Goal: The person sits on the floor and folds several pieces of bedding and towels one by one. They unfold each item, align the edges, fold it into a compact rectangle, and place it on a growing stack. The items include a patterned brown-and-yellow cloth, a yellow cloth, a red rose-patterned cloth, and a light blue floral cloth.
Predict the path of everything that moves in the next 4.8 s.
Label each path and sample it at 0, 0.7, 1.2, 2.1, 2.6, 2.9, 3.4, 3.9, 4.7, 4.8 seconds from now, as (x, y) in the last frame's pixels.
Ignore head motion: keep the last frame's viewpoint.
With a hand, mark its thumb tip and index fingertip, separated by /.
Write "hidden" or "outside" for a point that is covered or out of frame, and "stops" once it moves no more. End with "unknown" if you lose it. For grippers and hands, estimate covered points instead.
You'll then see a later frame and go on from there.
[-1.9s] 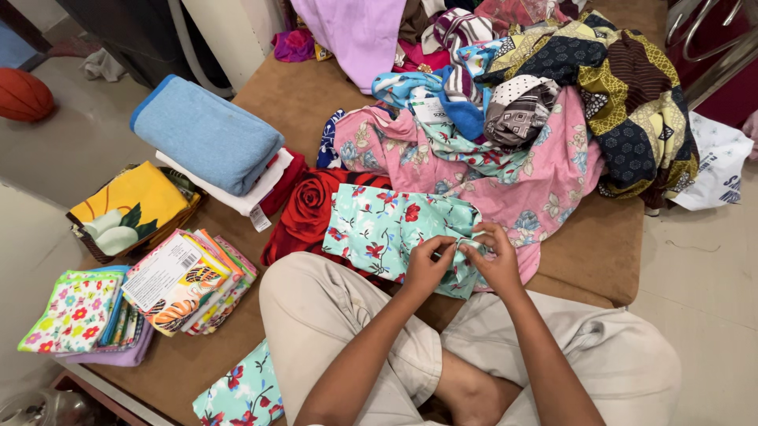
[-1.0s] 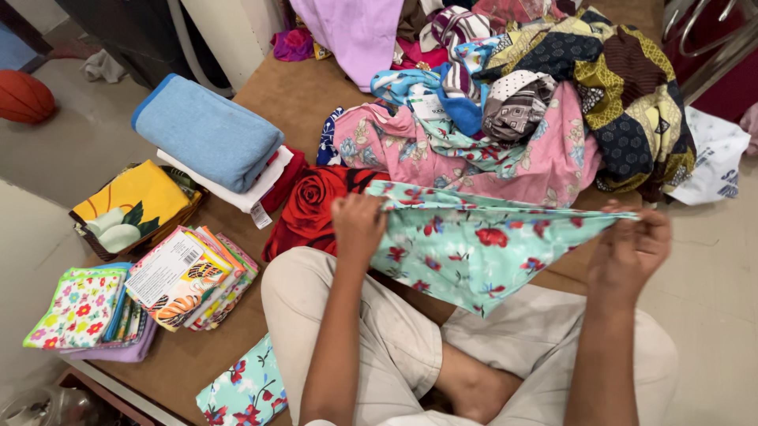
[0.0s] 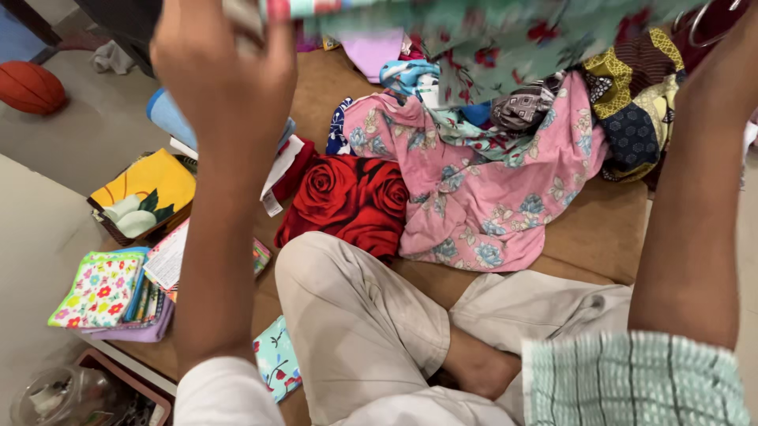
light blue floral cloth: (503, 35) (428, 234) (417, 234) (420, 227) (422, 231) (391, 226) (407, 210) (429, 161) (449, 210) (452, 207)
left hand: (272, 10)/outside (406, 353)/(410, 305) (451, 259)/(457, 259) (481, 279)/(479, 271) (307, 220)/(299, 217) (159, 286)/(157, 291) (108, 246)/(95, 235) (221, 38)/(200, 26) (305, 157)/(294, 147) (304, 144)/(296, 138)
right hand: outside (536, 294)/(539, 284) (503, 273)/(509, 269) (489, 277)/(496, 270) (577, 255)/(582, 253) (671, 278)/(673, 282) (730, 225)/(729, 228) (745, 111)/(749, 115) (689, 222)/(688, 223) (685, 223)/(685, 225)

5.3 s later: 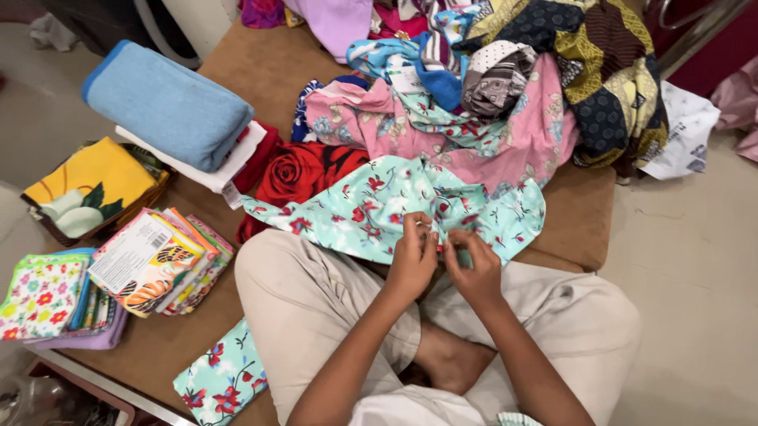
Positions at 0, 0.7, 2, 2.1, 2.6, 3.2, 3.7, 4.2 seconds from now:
light blue floral cloth: (403, 211) (401, 230) (402, 210) (402, 210) (402, 210) (396, 211) (403, 203) (391, 214)
left hand: (434, 235)/(427, 223) (414, 269)/(421, 252) (409, 240)/(402, 237) (407, 239)/(399, 240) (413, 247)/(409, 246) (414, 244)/(400, 254) (377, 247)/(375, 251) (379, 246)/(377, 252)
right hand: (449, 242)/(453, 237) (450, 194)/(455, 193) (419, 218)/(421, 218) (419, 218)/(421, 219) (422, 222)/(428, 221) (438, 192)/(453, 160) (494, 144)/(491, 134) (450, 195)/(465, 140)

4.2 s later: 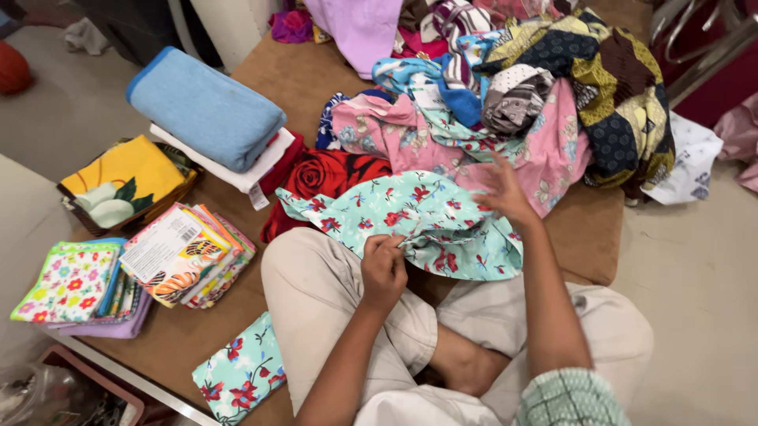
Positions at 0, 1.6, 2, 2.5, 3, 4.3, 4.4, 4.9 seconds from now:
light blue floral cloth: (415, 219) outside (420, 230) (457, 181) (441, 221) (451, 219) (474, 225) (524, 263)
left hand: (400, 249)/(398, 254) (278, 28)/(277, 23) (341, 301)/(347, 298) (329, 167)/(340, 153) (416, 264)/(424, 255) (403, 241)/(395, 223) (388, 230)/(383, 221) (372, 243)/(373, 235)
right hand: (468, 208)/(486, 156) (697, 30)/(679, 40) (563, 281)/(573, 284) (621, 190)/(615, 181) (547, 270)/(557, 232) (544, 231)/(540, 235) (616, 238)/(606, 245) unknown

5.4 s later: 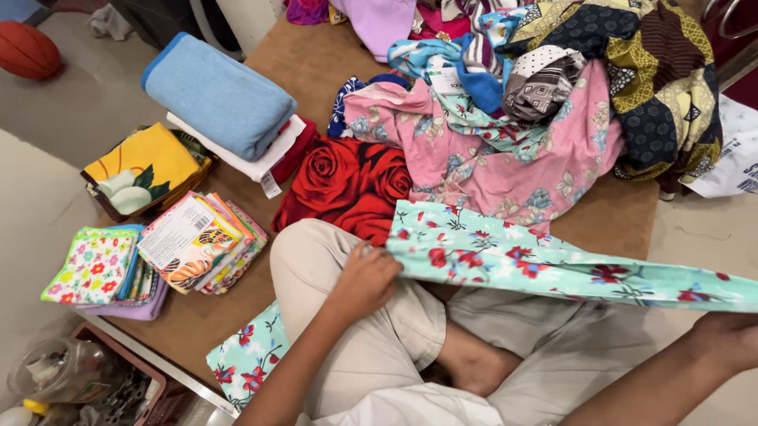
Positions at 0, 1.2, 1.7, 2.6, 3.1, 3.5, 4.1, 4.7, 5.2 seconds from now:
light blue floral cloth: (533, 260) (556, 291) (560, 280) (498, 196) (482, 233) (470, 224) (461, 223) (457, 219) (441, 204)
left hand: (397, 288)/(401, 273) (452, 282)/(454, 273) (434, 246)/(433, 240) (341, 223)/(347, 208) (369, 179)/(367, 168) (370, 165)/(366, 160) (442, 222)/(441, 199) (441, 243)/(441, 210) (463, 290)/(477, 261)
right hand: outside outside/(742, 318) outside/(757, 307) (715, 266)/(702, 270) (620, 241)/(615, 242) (599, 215)/(599, 221) (460, 232)/(470, 209) (543, 237)/(568, 241) (517, 192)/(532, 171)

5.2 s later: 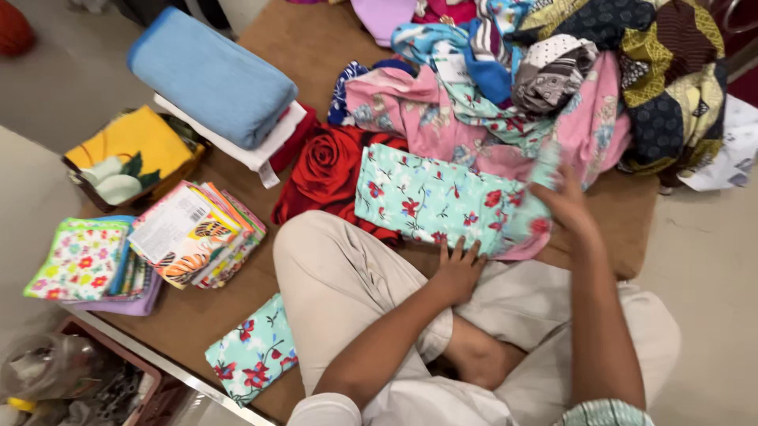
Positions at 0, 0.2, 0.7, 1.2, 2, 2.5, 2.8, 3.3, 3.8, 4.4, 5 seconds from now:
light blue floral cloth: (450, 201) (429, 201) (423, 201) (425, 204) (423, 202) (420, 202) (422, 201) (415, 203) (418, 207) (380, 199) (211, 326)
left hand: (469, 290)/(485, 260) (468, 293)/(482, 263) (465, 296)/(470, 285) (388, 170)/(382, 167) (392, 171)/(376, 171) (387, 167)/(382, 173) (381, 164)/(377, 158) (416, 200)/(412, 173) (392, 176)/(373, 176) (298, 189)/(289, 175) (153, 372)/(93, 349)
right hand: (531, 192)/(546, 170) (459, 176)/(480, 146) (377, 181)/(384, 164) (501, 221)/(499, 215) (484, 226)/(482, 221) (482, 225)/(479, 222) (483, 224)/(481, 219) (429, 204)/(439, 179) (457, 201)/(468, 200) (435, 177)/(434, 164) (259, 279)/(256, 257)

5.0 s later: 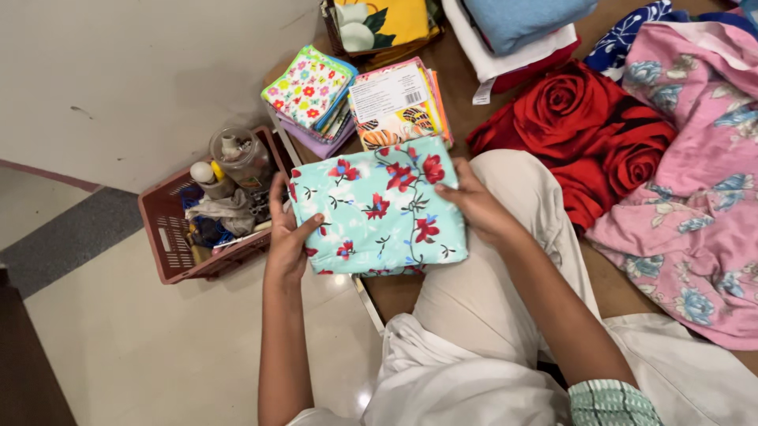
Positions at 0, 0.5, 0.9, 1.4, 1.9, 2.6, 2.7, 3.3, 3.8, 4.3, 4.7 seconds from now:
light blue floral cloth: (379, 206) (525, 222) (566, 210) (524, 203) (522, 193) (467, 204) (419, 199) (392, 242) (392, 241) (381, 199) (368, 198)
left hand: (326, 217)/(291, 173) (461, 205)/(453, 173) (521, 232)/(518, 194) (486, 229)/(491, 207) (497, 193)/(478, 178) (431, 203)/(432, 201) (393, 197)/(392, 184) (402, 225)/(404, 220) (397, 234)/(402, 213) (378, 197)/(370, 171) (339, 174)/(324, 153)
right hand: (436, 188)/(439, 165) (602, 220)/(605, 189) (739, 209)/(646, 162) (532, 268)/(515, 200) (515, 205)/(516, 181) (493, 203)/(536, 145) (460, 205)/(494, 144) (413, 241)/(420, 206) (413, 237)/(408, 206) (366, 225)/(376, 191) (363, 222)/(379, 186)

